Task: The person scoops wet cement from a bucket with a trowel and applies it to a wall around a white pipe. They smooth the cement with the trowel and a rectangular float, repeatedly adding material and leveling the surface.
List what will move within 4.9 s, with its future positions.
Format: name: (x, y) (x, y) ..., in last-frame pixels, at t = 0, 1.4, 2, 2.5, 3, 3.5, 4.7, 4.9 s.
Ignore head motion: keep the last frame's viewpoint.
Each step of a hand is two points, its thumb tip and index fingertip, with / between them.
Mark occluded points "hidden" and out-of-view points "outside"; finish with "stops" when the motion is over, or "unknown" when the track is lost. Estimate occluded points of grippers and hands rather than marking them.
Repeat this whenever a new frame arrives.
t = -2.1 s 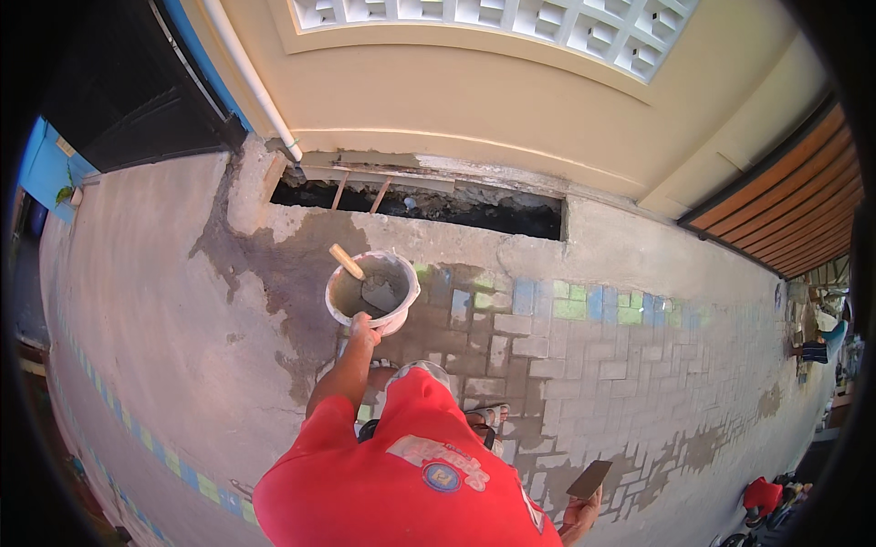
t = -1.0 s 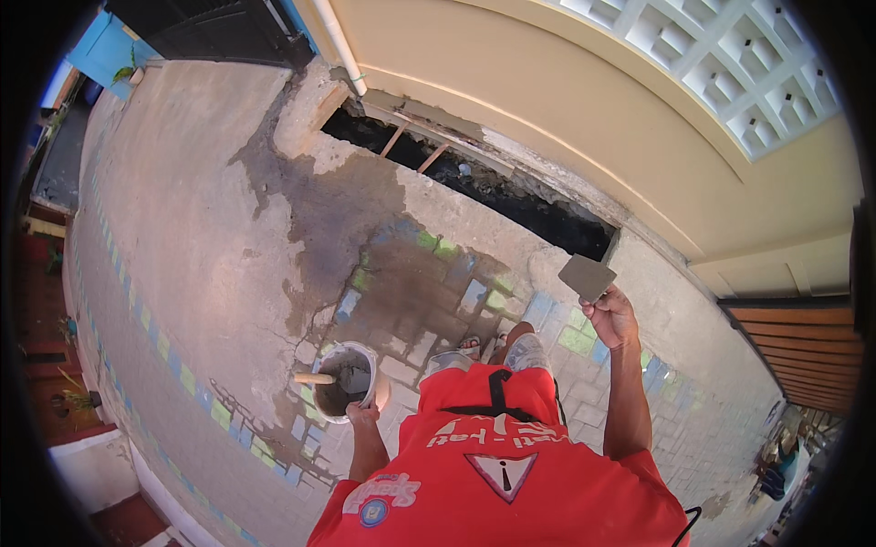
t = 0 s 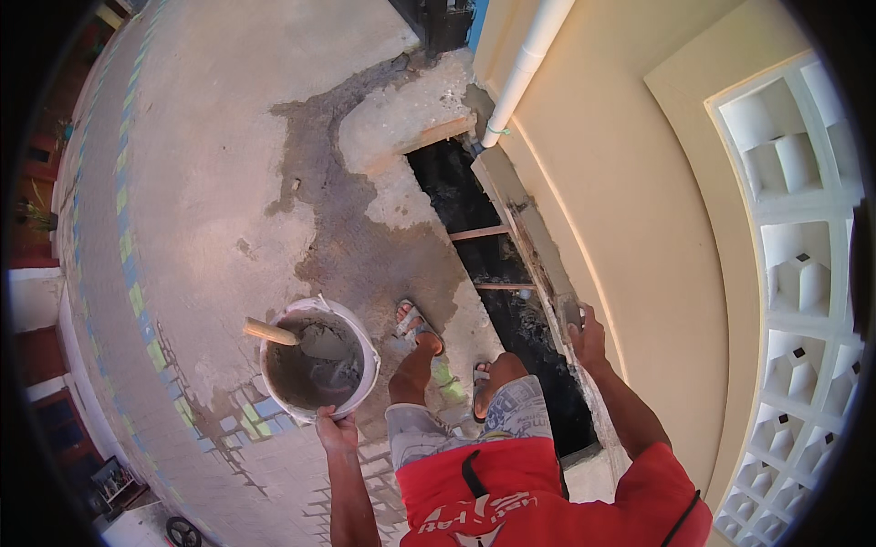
pinkish-white cement bucket: (319, 360) (383, 246) stops
trowel with wooden handle: (297, 341) (371, 221) (374, 219) stops
rectangular plastering float: (571, 317) (517, 191) (500, 169) (519, 181) (514, 179) (524, 196) (521, 202) (530, 216)
left hand: (331, 407)/(326, 395) (372, 283)/(365, 276) stops
right hand: (572, 328)/(581, 304) (520, 190)/(521, 179) (505, 173)/(505, 158) (521, 184)/(521, 170) (517, 180)/(516, 167) (529, 199)/(528, 186) (526, 207)/(524, 195) (535, 220)/(534, 208)

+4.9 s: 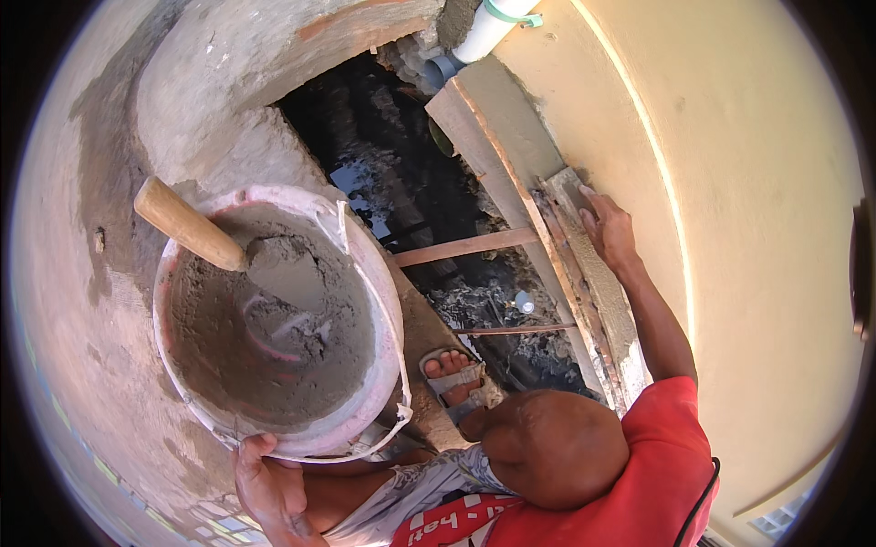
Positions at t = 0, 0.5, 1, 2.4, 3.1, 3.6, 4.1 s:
pinkish-white cement bucket: (278, 321) (277, 320) (241, 305) (290, 307) (304, 310) (314, 321) (305, 324)
trowel with wooden handle: (242, 263) (243, 263) (221, 245) (318, 254) (306, 241) (336, 252) (340, 274)
rectangular plastering float: (574, 201) (564, 176) (500, 321) (383, 326) stops
left hand: (265, 443)/(244, 401) (260, 441)/(244, 399) (228, 412)/(209, 372) (240, 359)/(233, 336) (255, 302)/(239, 259) (267, 340)/(252, 281) (258, 334)/(237, 280)
right hand: (585, 210)/(584, 186) (582, 189)/(580, 163) (522, 336)/(521, 310) (337, 246)/(327, 233) (353, 263)/(341, 251) (369, 279)/(369, 274) (383, 277)/(375, 271)

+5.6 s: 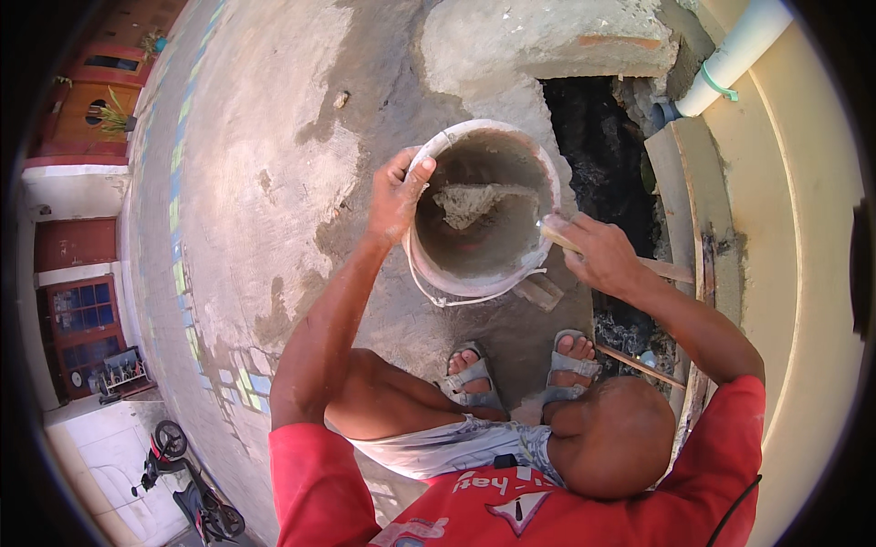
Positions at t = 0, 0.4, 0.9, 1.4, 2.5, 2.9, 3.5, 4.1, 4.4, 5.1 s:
pinkish-white cement bucket: (482, 209) (493, 206) (507, 213) (503, 206) (485, 204) (486, 205) (467, 198) stops
trowel with wooden handle: (520, 215) (560, 206) (524, 240) (515, 257) (752, 267) (723, 273) (503, 223) stops
rectangular plastering float: (538, 290) (538, 290) (538, 290) (538, 290) (538, 290) (538, 290) (541, 287) (740, 271) (733, 254) (729, 281)
left hand: (437, 161)/(439, 158) (447, 157)/(448, 156) (463, 171)/(461, 165) (456, 155)/(456, 154) (421, 155)/(427, 158) (433, 154)/(437, 155) (390, 150)/(400, 154) (396, 149)/(407, 154) (395, 150)/(404, 155) (402, 150)/(412, 152)
right hand: (569, 253)/(550, 225) (593, 247)/(575, 220) (554, 262)/(540, 247) (539, 272)/(518, 259) (743, 299)/(758, 273) (718, 307)/(731, 269) (555, 290)/(554, 267) (738, 290)/(748, 268) (738, 271)/(745, 250) (730, 298)/(737, 278)

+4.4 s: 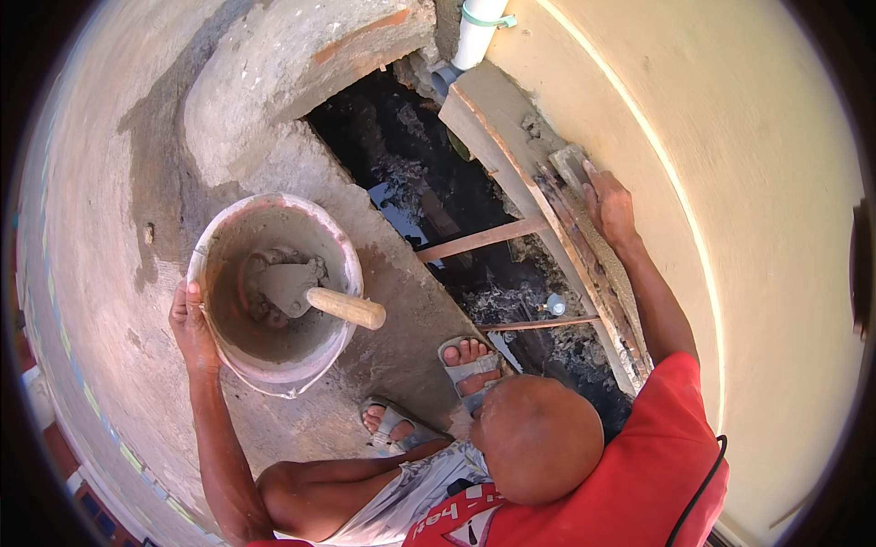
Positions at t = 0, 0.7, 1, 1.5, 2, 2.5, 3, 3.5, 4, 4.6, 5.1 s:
rectangular plastering float: (576, 175) (586, 202) (573, 164) (566, 177) (582, 182) (590, 189) (567, 177) (569, 162) (599, 211) (595, 201) (549, 152)
right hand: (590, 188)/(588, 163) (596, 216)/(594, 194) (589, 177)/(585, 151) (584, 191)/(574, 168) (596, 198)/(592, 174) (598, 206)/(594, 181) (585, 190)/(575, 170) (586, 182)/(580, 156) (609, 229)/(606, 204) (608, 219)/(604, 193) (566, 164)/(557, 142)

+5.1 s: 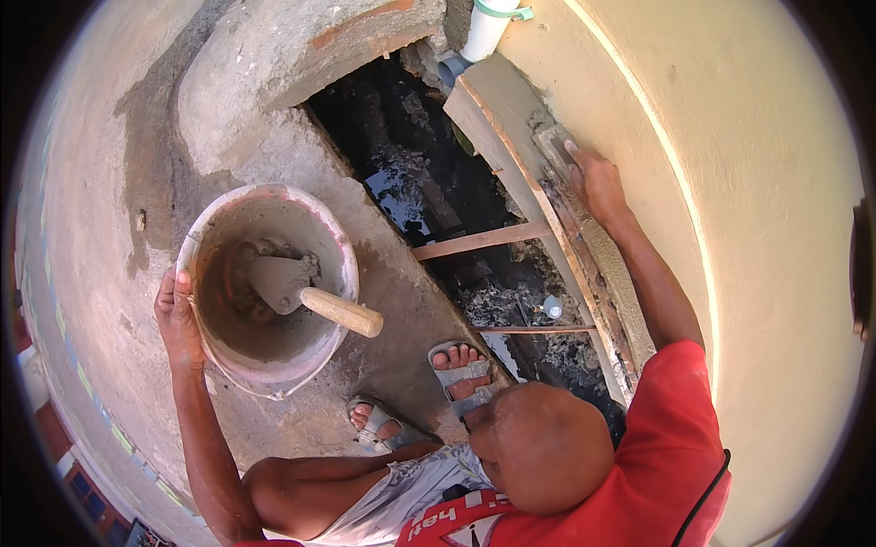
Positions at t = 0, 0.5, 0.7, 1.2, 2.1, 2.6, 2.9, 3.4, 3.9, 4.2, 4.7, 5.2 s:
rectangular plastering float: (558, 155) (581, 173) (552, 138) (596, 218) (603, 214) (566, 164) (605, 232) (594, 211) (616, 233) (561, 158) (590, 182) (588, 195)
right hand: (576, 168)/(568, 144) (598, 190)/(593, 161) (569, 150)/(561, 124) (608, 235)/(604, 210) (613, 231)/(612, 205) (579, 180)/(572, 154) (616, 248)/(612, 220) (605, 233)/(600, 204) (623, 250)/(626, 221) (579, 171)/(572, 143) (606, 199)/(602, 171) (602, 206)/(597, 180)

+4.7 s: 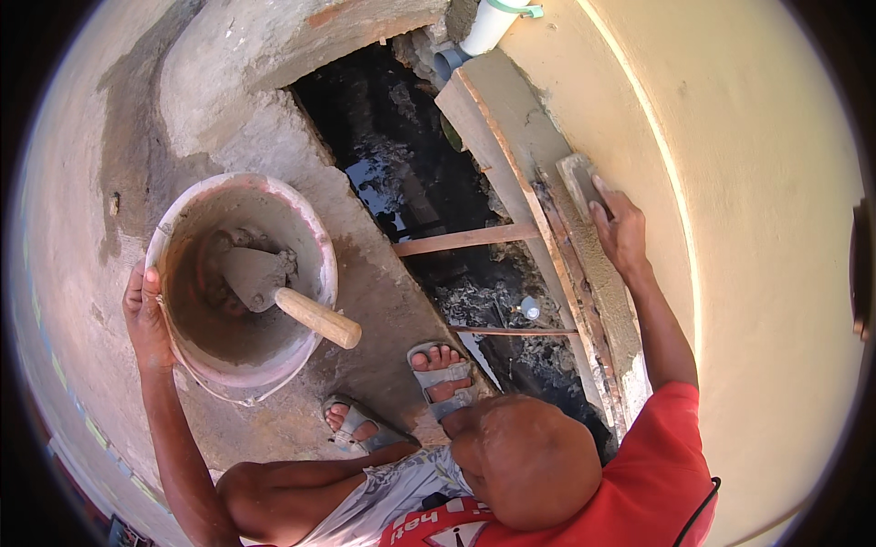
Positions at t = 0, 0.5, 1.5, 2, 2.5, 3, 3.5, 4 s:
rectangular plastering float: (583, 189) (579, 201) (591, 198) (567, 185) (557, 142) (599, 215) (563, 171) (609, 248)
right hand: (598, 207)/(596, 179) (593, 214)/(589, 187) (603, 218)/(602, 190) (582, 201)/(574, 176) (574, 155)/(570, 128) (608, 226)/(605, 200) (577, 186)/(568, 162) (613, 264)/(614, 240)

